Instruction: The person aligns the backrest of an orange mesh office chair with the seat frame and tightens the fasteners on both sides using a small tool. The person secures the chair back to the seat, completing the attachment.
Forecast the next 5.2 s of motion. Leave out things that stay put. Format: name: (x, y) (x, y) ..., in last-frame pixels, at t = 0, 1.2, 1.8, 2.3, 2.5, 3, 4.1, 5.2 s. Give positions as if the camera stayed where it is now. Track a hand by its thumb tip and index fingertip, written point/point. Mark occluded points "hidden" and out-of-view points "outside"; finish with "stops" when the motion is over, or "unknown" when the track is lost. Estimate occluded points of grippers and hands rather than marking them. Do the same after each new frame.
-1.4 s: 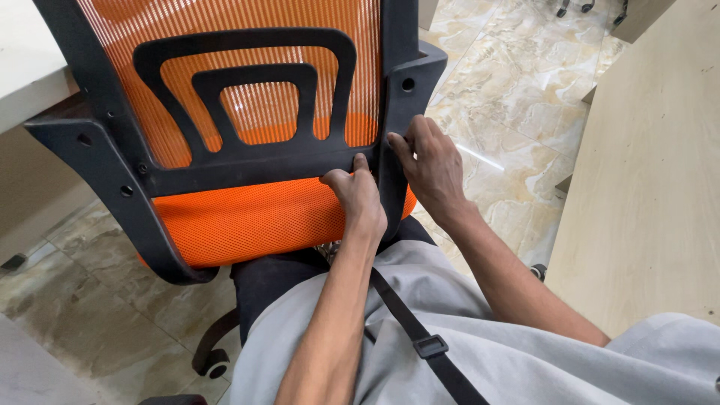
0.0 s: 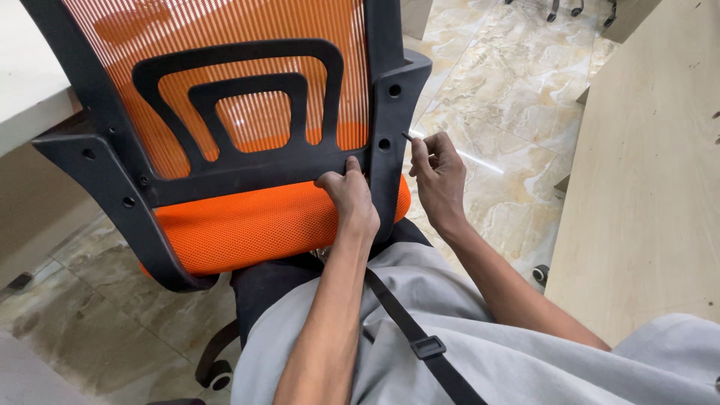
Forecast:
small black bolt: (407, 137) hidden (381, 144) hidden hidden hidden hidden (380, 145)
right hand: (415, 140)/(419, 156) (379, 142)/(395, 153) (391, 143)/(385, 130) (379, 139)/(393, 142) (377, 139)/(395, 144) (372, 140)/(401, 153) (369, 146)/(401, 143) (384, 145)/(388, 139)

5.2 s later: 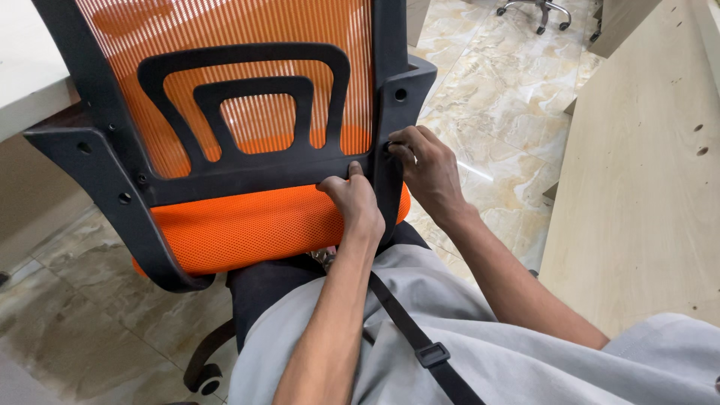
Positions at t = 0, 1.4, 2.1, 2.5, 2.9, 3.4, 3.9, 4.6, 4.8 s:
right hand: (390, 146)/(395, 141) (380, 140)/(403, 144) (387, 146)/(407, 149) (381, 144)/(409, 159) (394, 149)/(396, 140) (382, 140)/(408, 149) (392, 150)/(398, 145) (389, 152)/(394, 137) (388, 149)/(403, 146)

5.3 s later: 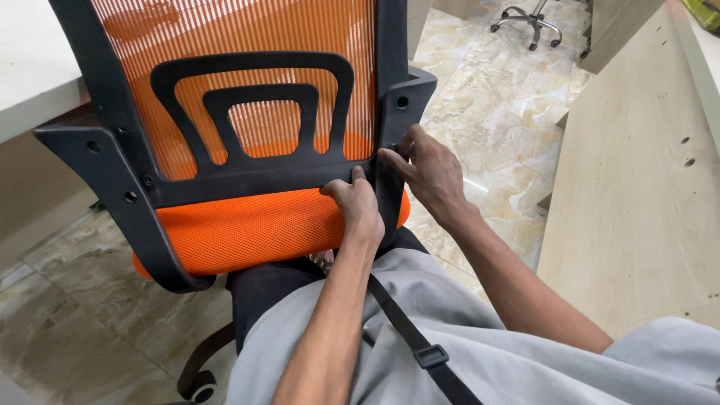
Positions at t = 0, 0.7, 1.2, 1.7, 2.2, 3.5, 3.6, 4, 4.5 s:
right hand: (383, 152)/(408, 149) (383, 147)/(404, 150) (384, 141)/(412, 159) (387, 149)/(402, 149) (383, 147)/(409, 149) (393, 154)/(394, 140) (393, 151)/(395, 140) (384, 149)/(399, 147) (387, 159)/(391, 145)

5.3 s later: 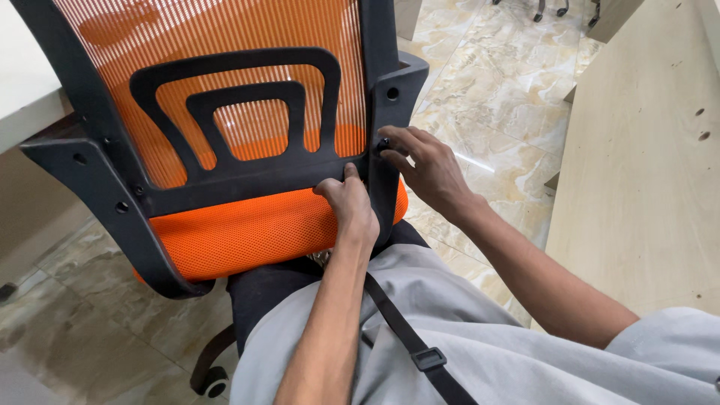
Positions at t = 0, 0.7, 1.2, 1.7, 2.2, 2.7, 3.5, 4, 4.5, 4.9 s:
right hand: (384, 155)/(386, 132) (376, 141)/(397, 149) (390, 148)/(388, 138) (380, 142)/(399, 148) (396, 153)/(387, 140) (377, 147)/(398, 148) (382, 156)/(391, 144) (376, 146)/(393, 147) (388, 153)/(386, 139) (382, 154)/(395, 144)

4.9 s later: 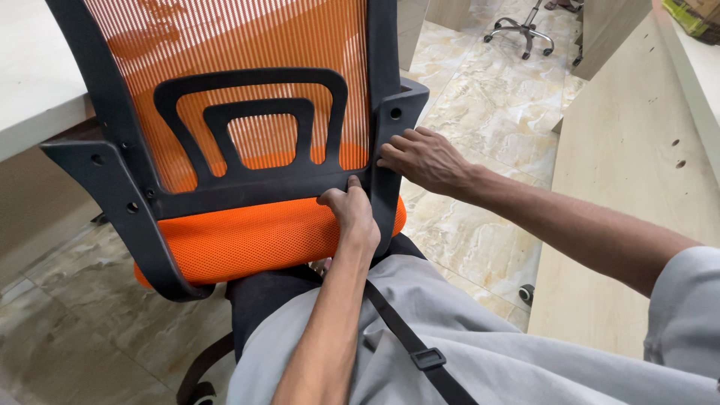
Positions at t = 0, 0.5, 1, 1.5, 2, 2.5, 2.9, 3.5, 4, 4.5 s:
orange mesh chair backrest: (244, 100) (243, 98) (244, 97) (242, 100) (244, 105) (244, 106) (244, 109) (246, 114) (256, 112) (263, 104)
left hand: (352, 179)/(321, 202) (354, 180)/(321, 202) (353, 179)/(321, 202) (354, 181)/(320, 202) (353, 181)/(320, 204) (355, 183)/(321, 207) (354, 183)/(321, 206) (359, 186)/(325, 207) (361, 185)/(334, 203) (356, 184)/(341, 189)
right hand: (382, 166)/(395, 157) (382, 167)/(390, 149) (375, 164)/(388, 157) (392, 170)/(386, 151) (382, 164)/(394, 162) (389, 161)/(414, 181) (416, 135)/(417, 148) (397, 47)/(408, 31) (388, 46)/(385, 50) (394, 48)/(389, 56)

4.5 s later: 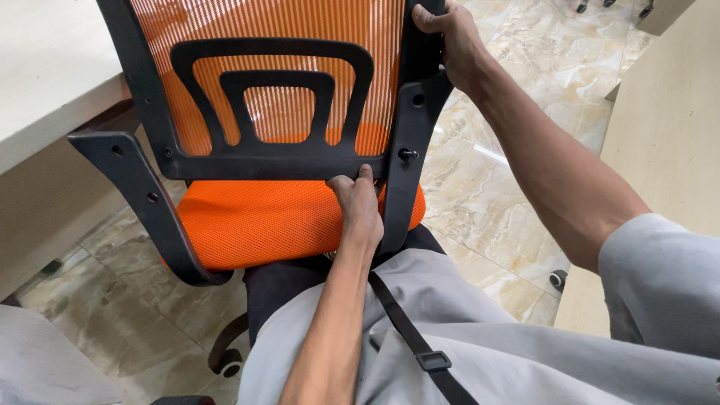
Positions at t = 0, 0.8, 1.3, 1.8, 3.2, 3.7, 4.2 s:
left hand: (367, 169)/(353, 173) (368, 165)/(347, 152) (367, 163)/(359, 167) (366, 167)/(354, 165) (372, 167)/(360, 162) (393, 173)/(380, 175) (396, 175)/(363, 156)
right hand: (415, 13)/(410, 23) (408, 10)/(405, 15) (405, 6)/(406, 7) outside (405, 4)/(407, 5) (405, 7)/(410, 8) (403, 4)/(420, 8)

